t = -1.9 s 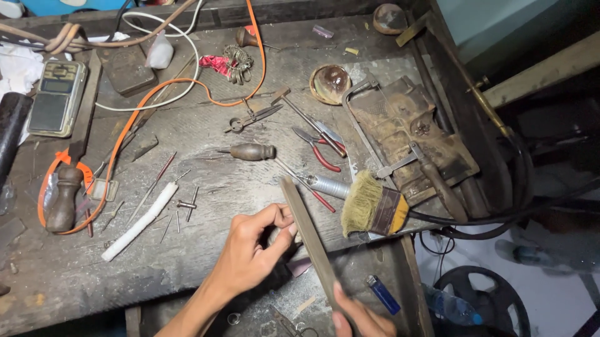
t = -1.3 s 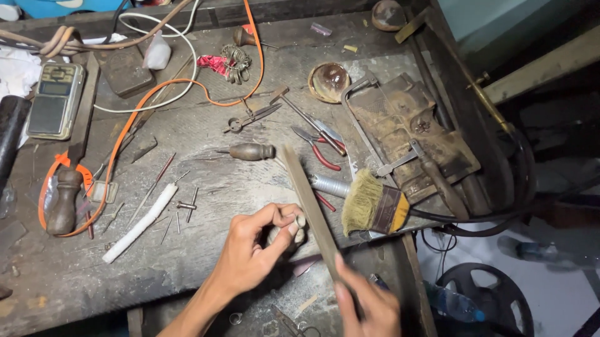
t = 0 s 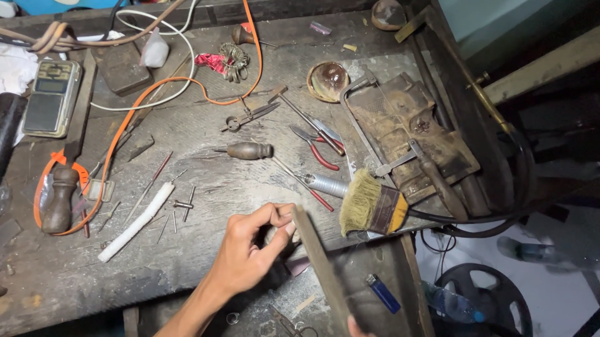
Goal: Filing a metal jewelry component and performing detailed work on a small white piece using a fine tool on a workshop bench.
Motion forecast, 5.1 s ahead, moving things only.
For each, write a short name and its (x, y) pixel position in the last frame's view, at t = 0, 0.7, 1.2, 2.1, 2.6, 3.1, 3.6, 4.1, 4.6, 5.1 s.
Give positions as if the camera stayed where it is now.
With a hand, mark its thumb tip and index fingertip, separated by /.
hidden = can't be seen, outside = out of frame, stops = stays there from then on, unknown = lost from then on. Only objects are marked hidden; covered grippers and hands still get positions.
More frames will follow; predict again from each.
large flat metal file: (330, 284) (283, 187) (334, 291) hidden hidden (343, 271) (336, 275) stops
small silver ring: (294, 225) (292, 226) (296, 223) (299, 224) (283, 219) (283, 221) (284, 225) (271, 276) (261, 296) (256, 307)
wide paintbrush with yellow handle: (373, 205) (373, 205) (373, 205) (373, 205) (373, 205) (373, 205) (373, 205) (377, 210) (277, 323) (286, 310)
left hand: (290, 226)/(280, 236) (288, 229)/(277, 237) (288, 229)/(280, 236) (291, 230)/(283, 234) (275, 228)/(274, 218) (275, 228)/(275, 222) (283, 236)/(272, 218) (270, 289)/(271, 278) (260, 304)/(265, 302) (262, 312)/(252, 319)
right hand: (336, 293)/(335, 267) (303, 245)/(303, 216) (346, 310)/(345, 312) unknown

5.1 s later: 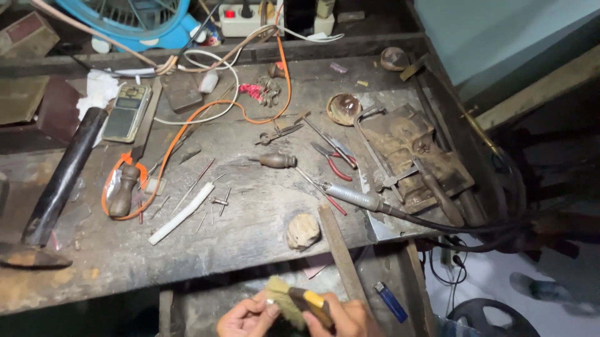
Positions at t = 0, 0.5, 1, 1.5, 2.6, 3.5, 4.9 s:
small silver ring: (271, 302) (276, 283) (306, 218) (314, 232) stops
wide paintbrush with yellow handle: (300, 301) (307, 289) (384, 170) stops
left hand: (277, 307)/(268, 313) (285, 294)/(277, 294) (306, 228)/(301, 215) (307, 236)/(313, 223) (310, 240)/(314, 224) (306, 237)/(312, 232) (309, 240)/(312, 229)
right hand: (309, 316)/(312, 300) (317, 311)/(325, 299) (397, 182)/(442, 165) (315, 238)/(318, 235) (315, 244)/(319, 223) (311, 244)/(315, 231) (318, 242)/(322, 235)

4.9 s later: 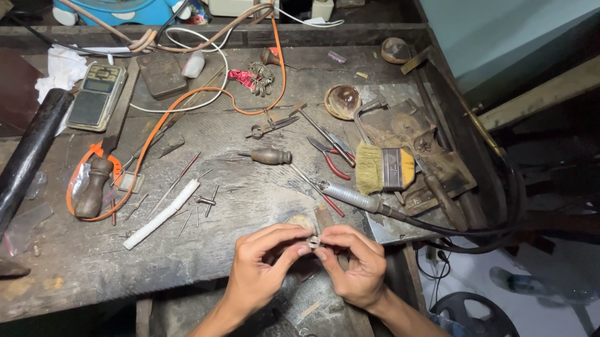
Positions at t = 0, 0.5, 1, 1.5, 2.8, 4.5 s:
small silver ring: (313, 242) (314, 242) (315, 246) (313, 246) (317, 252) (312, 219)
left hand: (308, 246)/(312, 234) (305, 244)/(309, 237) (309, 250)/(318, 238) (308, 249)/(313, 239) (315, 256)/(322, 246) (311, 224)/(295, 229)
right hand: (317, 248)/(322, 240) (318, 248)/(320, 239) (317, 253)/(316, 250) (316, 254)/(322, 241) (321, 259)/(343, 261) unknown

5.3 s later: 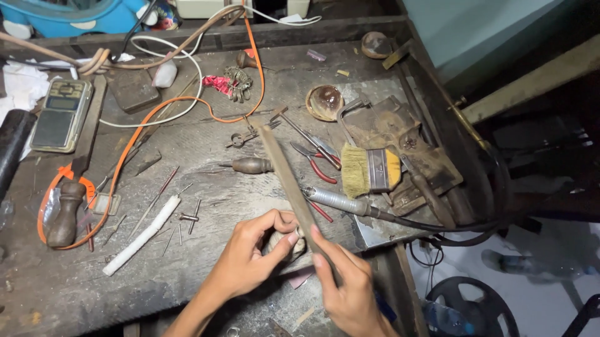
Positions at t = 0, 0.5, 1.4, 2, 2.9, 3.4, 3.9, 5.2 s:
large flat metal file: (298, 203) (335, 291) (311, 214) (320, 257) (332, 291) (302, 220) (335, 293) hidden
left hand: (295, 234)/(281, 239) (296, 232)/(283, 236) (295, 232)/(282, 237) (297, 233)/(278, 240) (295, 233)/(281, 238) (296, 233)/(278, 241) (296, 233)/(280, 241) (301, 229)/(305, 220)
right hand: (318, 258)/(315, 230) (347, 319)/(356, 318) (328, 270)/(326, 243) (341, 306)/(330, 282) (348, 331)/(346, 296) (321, 273)/(316, 243) (344, 316)/(339, 289) unknown

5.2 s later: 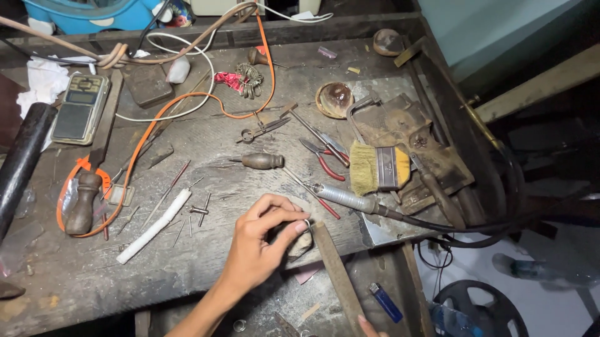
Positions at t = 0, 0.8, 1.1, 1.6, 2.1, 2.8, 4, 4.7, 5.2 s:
large flat metal file: hidden hidden hidden (291, 206) (351, 286) (339, 277) (353, 296) (376, 304) (376, 301)
small silver ring: (307, 223) (303, 228) (298, 230) (297, 231) (300, 229) (303, 241) (271, 213) (273, 215) (276, 222)
left hand: (304, 227)/(309, 217) (299, 233)/(309, 225) (298, 231)/(302, 233) (297, 232)/(308, 228) (295, 235)/(302, 224) (294, 245)/(303, 233) (275, 221)/(274, 207) (278, 226)/(277, 211) (277, 227)/(280, 217)

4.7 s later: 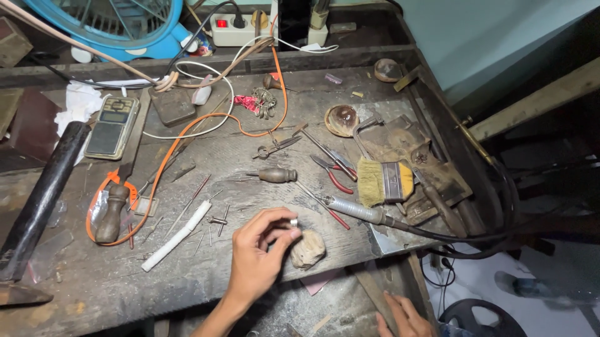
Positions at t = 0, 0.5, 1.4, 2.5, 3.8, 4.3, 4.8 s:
small silver ring: (293, 222) (296, 228) (320, 236) stops
needle file with red handle: (323, 205) (318, 206) (357, 286) (338, 262) (336, 252) (331, 244) (332, 249)
left hand: (298, 232)/(297, 218) (297, 233)/(300, 223) (320, 239)/(321, 227) (320, 238)/(319, 219) (321, 239)/(317, 222) (322, 240)/(317, 228) (323, 239)/(317, 228)
right hand: (378, 315)/(383, 295) (343, 229)/(325, 206) (373, 319)/(365, 299) (345, 286)/(338, 276) (342, 268)/(336, 257) (339, 261)/(333, 250) (337, 269)/(332, 257)

